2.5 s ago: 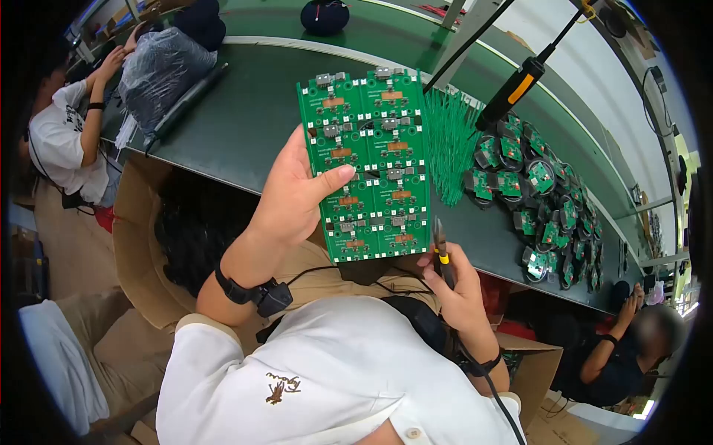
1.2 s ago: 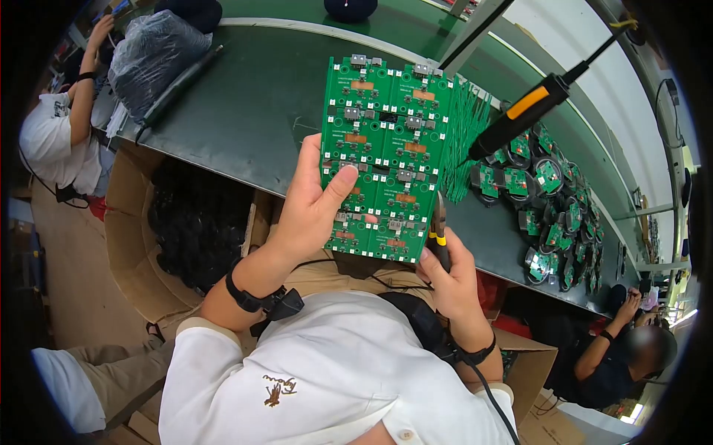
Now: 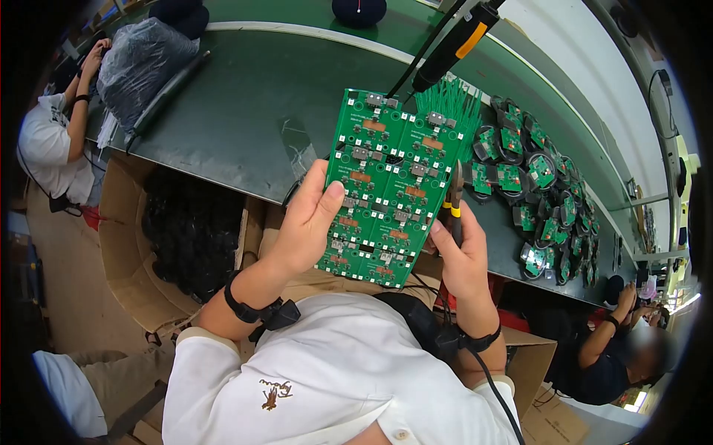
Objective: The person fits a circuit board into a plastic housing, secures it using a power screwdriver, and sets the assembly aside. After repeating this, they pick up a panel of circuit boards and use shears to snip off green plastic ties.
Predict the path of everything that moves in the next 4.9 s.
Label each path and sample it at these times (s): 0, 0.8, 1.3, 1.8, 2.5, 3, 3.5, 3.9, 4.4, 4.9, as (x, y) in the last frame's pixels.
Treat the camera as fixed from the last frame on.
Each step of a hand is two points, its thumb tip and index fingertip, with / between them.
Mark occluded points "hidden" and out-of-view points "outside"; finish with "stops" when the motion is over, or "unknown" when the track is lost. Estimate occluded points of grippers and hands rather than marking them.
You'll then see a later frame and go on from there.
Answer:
green circuit board panel: (390, 189) (352, 156) (354, 158) (342, 147) (312, 165) (362, 272) (401, 282) (448, 297) (468, 250) (331, 146)
yellow and black shears: (455, 207) (418, 247) (418, 249) (417, 255) (493, 181) (491, 235) (468, 256) (504, 294) (533, 286) (433, 216)
thin green edge strip: (449, 195) (412, 157) (411, 160) (404, 151) hidden hidden (456, 207) hidden hidden hidden
left hand: (338, 181)/(355, 163) (296, 128)/(324, 124) (302, 126)/(327, 120) (289, 120)/(314, 113) (272, 129)/(294, 125) (388, 256)/(374, 245) (438, 271)/(425, 263) (457, 193)/(441, 181) (405, 149)/(406, 142) (313, 172)/(308, 144)
right hand: (430, 221)/(427, 209) (401, 262)/(401, 242) (396, 269)/(393, 252) (401, 269)/(401, 251) (488, 197)/(486, 184) (506, 270)/(487, 227) (461, 287)/(460, 258) (489, 318)/(491, 297) (510, 298)/(513, 275) (418, 233)/(417, 205)

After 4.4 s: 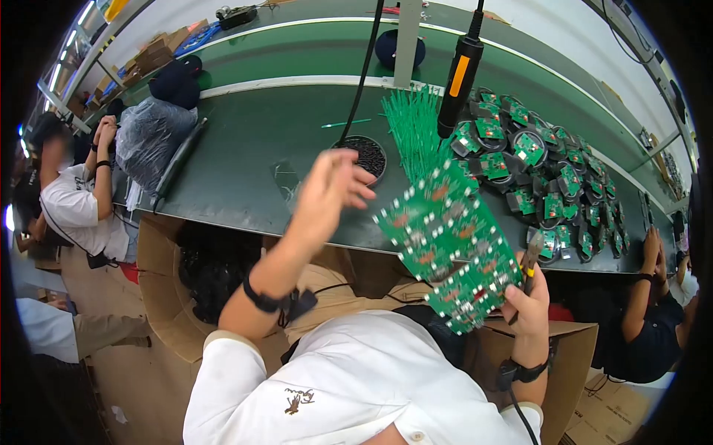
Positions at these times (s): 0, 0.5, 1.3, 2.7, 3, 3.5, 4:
green circuit board panel: (451, 245) (293, 180) (291, 136) (246, 120) (252, 127) (256, 131) (286, 148)
yellow and black shears: (529, 267) (398, 219) (412, 208) (392, 158) (362, 191) (367, 197) (358, 215)
left hand: (355, 167)/(364, 160) (281, 203)/(279, 182) (246, 151)/(271, 135) (209, 137)/(226, 121) (216, 141)/(227, 127) (219, 140)/(235, 130) (244, 149)/(257, 138)
right hand: (504, 285)/(507, 261) (386, 237)/(384, 213) (392, 229)/(402, 220) (385, 193)/(367, 161) (348, 216)/(341, 192) (353, 218)/(347, 192) (341, 235)/(334, 231)

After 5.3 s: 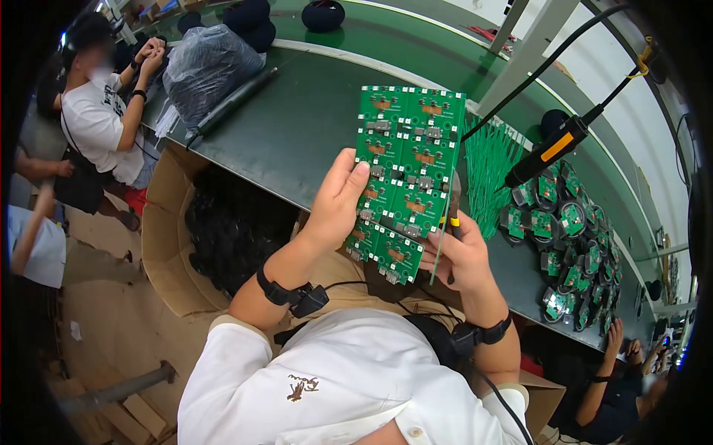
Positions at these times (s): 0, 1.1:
green circuit board panel: (401, 180) (308, 100)
left hand: (363, 161)/(374, 159) (280, 93)/(275, 95)

